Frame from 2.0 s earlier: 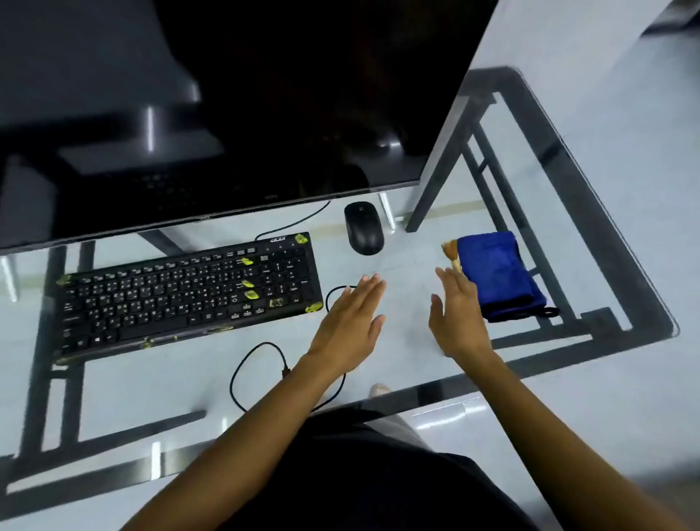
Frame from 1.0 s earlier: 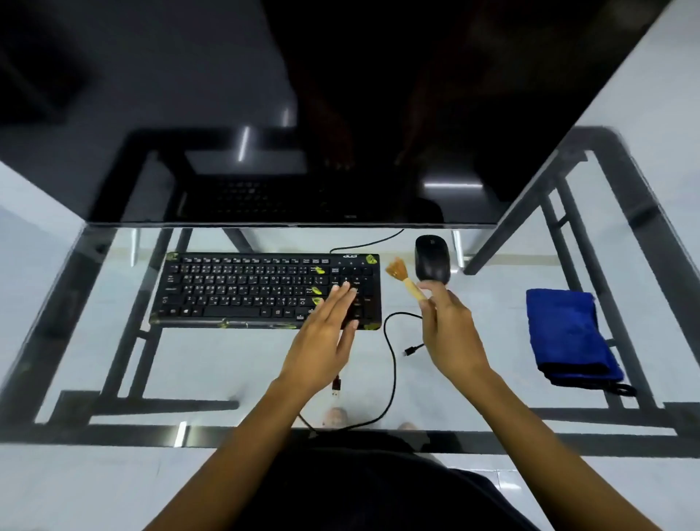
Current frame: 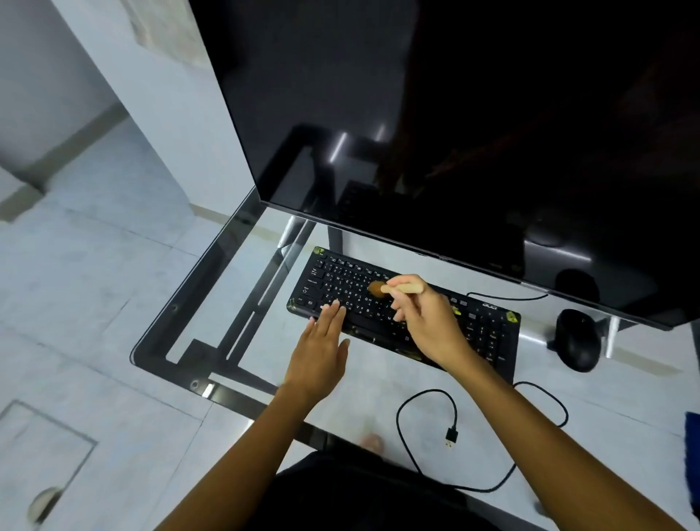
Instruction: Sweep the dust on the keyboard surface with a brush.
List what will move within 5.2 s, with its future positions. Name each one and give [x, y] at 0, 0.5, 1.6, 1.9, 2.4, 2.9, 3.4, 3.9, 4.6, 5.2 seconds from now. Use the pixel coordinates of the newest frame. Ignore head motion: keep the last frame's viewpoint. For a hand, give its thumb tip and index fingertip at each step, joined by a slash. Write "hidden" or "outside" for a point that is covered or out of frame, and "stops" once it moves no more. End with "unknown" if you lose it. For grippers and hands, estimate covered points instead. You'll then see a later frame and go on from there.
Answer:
wooden-handled brush: [396, 288] [366, 261] [346, 240] [377, 236] [381, 281] [406, 257] [414, 282] [449, 265] [455, 262] [405, 298]
right hand: [396, 289]/[388, 286] [369, 252]/[362, 256] [349, 228]/[344, 236] [376, 229]/[372, 236] [381, 265]/[376, 275] [410, 245]/[405, 252] [420, 266]/[413, 275] [449, 257]/[442, 261] [460, 256]/[451, 255] [413, 285]/[404, 290]

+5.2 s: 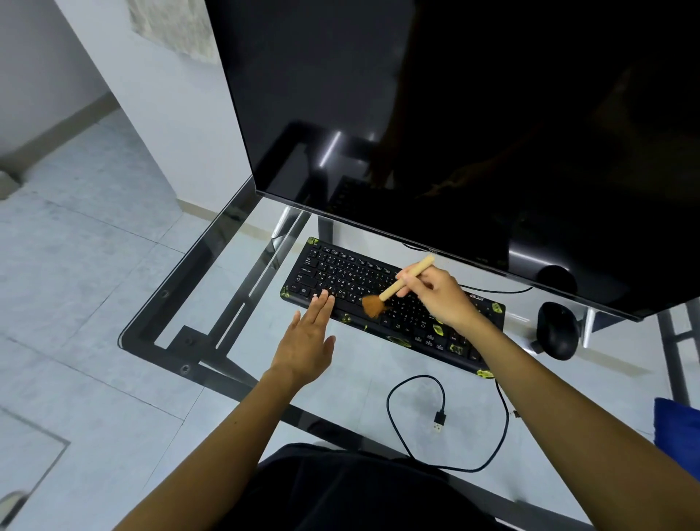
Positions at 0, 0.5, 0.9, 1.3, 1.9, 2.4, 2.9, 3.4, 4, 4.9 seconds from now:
wooden-handled brush: [398, 285] [371, 255] [378, 237] [408, 255] [420, 277] [428, 271] [452, 259] [498, 277] [510, 316] [515, 338]
left hand: [333, 331]/[328, 291] [320, 337]/[316, 296] [324, 337]/[317, 296] [325, 339]/[318, 296] [327, 340]/[317, 298] [367, 331]/[360, 290] [404, 339]/[402, 301] [403, 343]/[402, 303] [401, 345]/[403, 304] [395, 347]/[403, 304]
right hand: [406, 273]/[397, 278] [377, 244]/[371, 249] [381, 233]/[375, 238] [412, 246]/[410, 249] [423, 263]/[428, 261] [431, 263]/[434, 262] [451, 252]/[457, 252] [502, 265]/[511, 275] [515, 304]/[525, 315] [521, 329]/[531, 338]

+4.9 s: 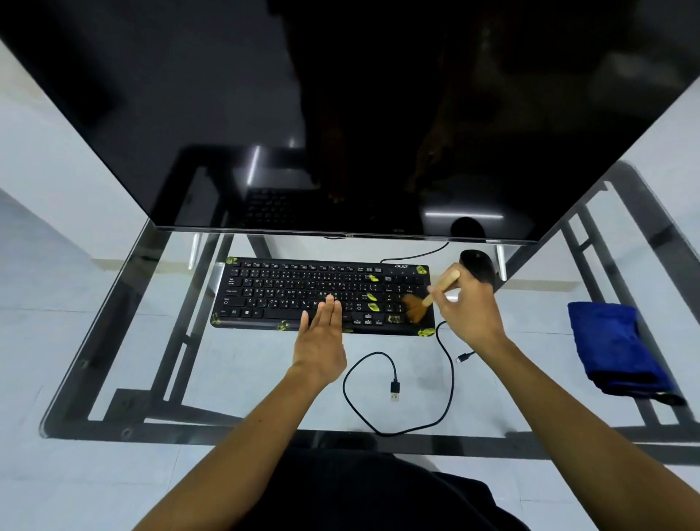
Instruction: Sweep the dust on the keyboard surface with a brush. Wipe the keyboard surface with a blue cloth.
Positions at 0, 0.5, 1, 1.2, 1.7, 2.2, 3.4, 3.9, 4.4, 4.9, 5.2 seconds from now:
wooden-handled brush: [435, 292] [461, 280] [536, 308] [544, 335] stops
blue cloth: [618, 350] [618, 350] [618, 350] [618, 350] [618, 350] [616, 342] [528, 293] [389, 276] [377, 285] [360, 294] [381, 296]
left hand: [337, 336]/[333, 294] [333, 336]/[333, 294] [429, 338]/[426, 295] [481, 360]/[481, 320] [502, 376]/[500, 338] [504, 376]/[502, 338] [413, 331]/[406, 295] [312, 311]/[302, 282] [308, 307]/[298, 279] stops
right hand: [438, 282]/[447, 288] [459, 279]/[459, 278] [521, 317]/[523, 298] [527, 346]/[529, 319] [541, 360]/[549, 325] [578, 340]/[614, 315] [509, 296]/[532, 261] [374, 287]/[389, 251] [354, 299]/[367, 271] [343, 310]/[355, 278] [360, 302]/[383, 270]

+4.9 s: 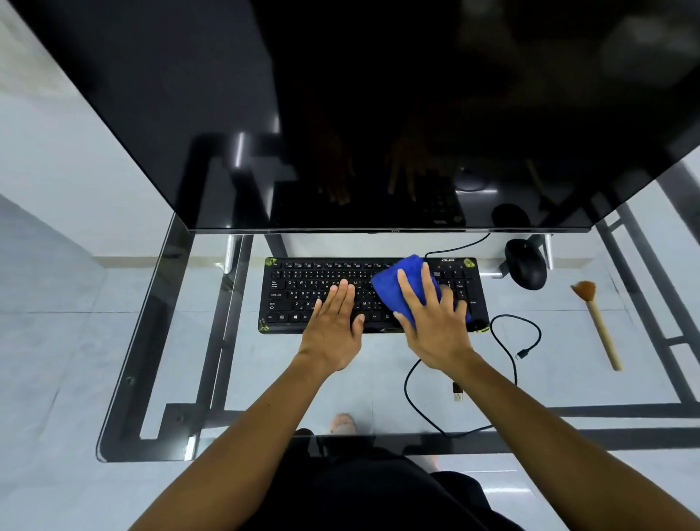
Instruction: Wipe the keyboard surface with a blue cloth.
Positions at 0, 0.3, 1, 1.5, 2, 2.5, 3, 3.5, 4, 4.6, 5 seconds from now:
blue cloth: [416, 293] [438, 295] [429, 301] [486, 277] [447, 274] [459, 274] [468, 286] [477, 296] [463, 300] [467, 295] [413, 300]
right hand: [399, 311]/[407, 276] [414, 302]/[436, 267] [410, 326]/[424, 284] [473, 278]/[497, 253] [428, 282]/[441, 250] [432, 281]/[449, 248] [445, 290]/[464, 260] [455, 306]/[480, 277] [447, 326]/[463, 284] [444, 309]/[467, 271] [392, 324]/[412, 281]

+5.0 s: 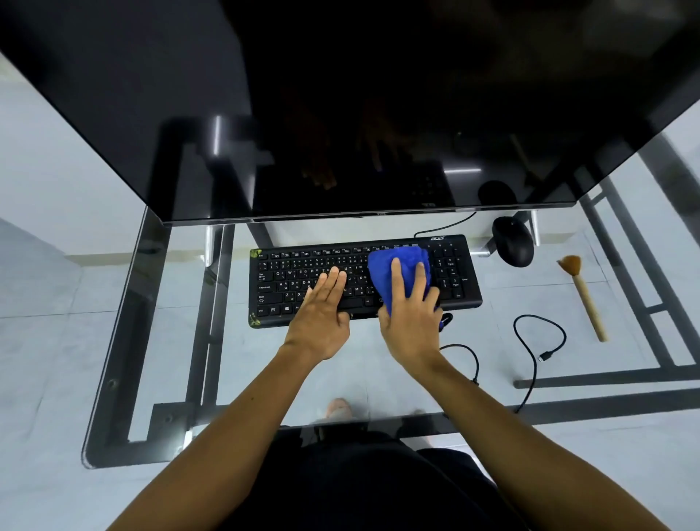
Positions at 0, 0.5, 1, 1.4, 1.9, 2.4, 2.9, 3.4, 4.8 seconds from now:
blue cloth: [402, 284] [427, 281] [390, 283] [363, 295] [422, 292] [362, 301] [356, 308] [338, 312] [354, 309]
left hand: [341, 308]/[340, 268] [342, 308]/[340, 268] [313, 303]/[307, 266] [286, 299]/[271, 268] [285, 300]/[271, 268] [281, 297]/[272, 268] [268, 303]/[271, 268] [269, 303]/[272, 269] [265, 314]/[271, 269]
right hand: [382, 309]/[400, 265] [399, 299]/[425, 250] [367, 304]/[388, 251] [354, 326]/[354, 268] [410, 322]/[411, 267] [347, 321]/[339, 281] [365, 338]/[330, 313] [339, 340]/[307, 314] [332, 329]/[325, 308]

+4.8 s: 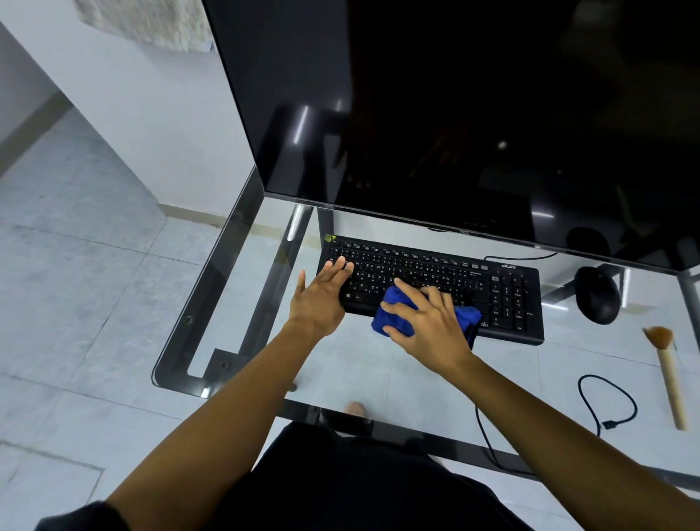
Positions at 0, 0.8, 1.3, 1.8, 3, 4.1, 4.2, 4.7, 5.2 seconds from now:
blue cloth: [417, 316] [397, 313] [482, 327] [462, 323] [526, 334] [577, 343] [594, 346] [583, 338] [480, 313]
left hand: [332, 297]/[348, 257] [335, 297]/[349, 258] [335, 296]/[350, 259] [405, 294]/[407, 262] [406, 298]/[410, 266] [406, 298]/[410, 266] [407, 298]/[411, 266] [407, 303]/[413, 271] [467, 272]/[489, 288]
right hand: [390, 329]/[388, 308] [368, 324]/[367, 302] [451, 338]/[449, 313] [433, 345]/[430, 308] [507, 349]/[488, 321] [565, 368]/[542, 337] [578, 371]/[554, 338] [545, 327]/[547, 287] [495, 264]/[468, 266]

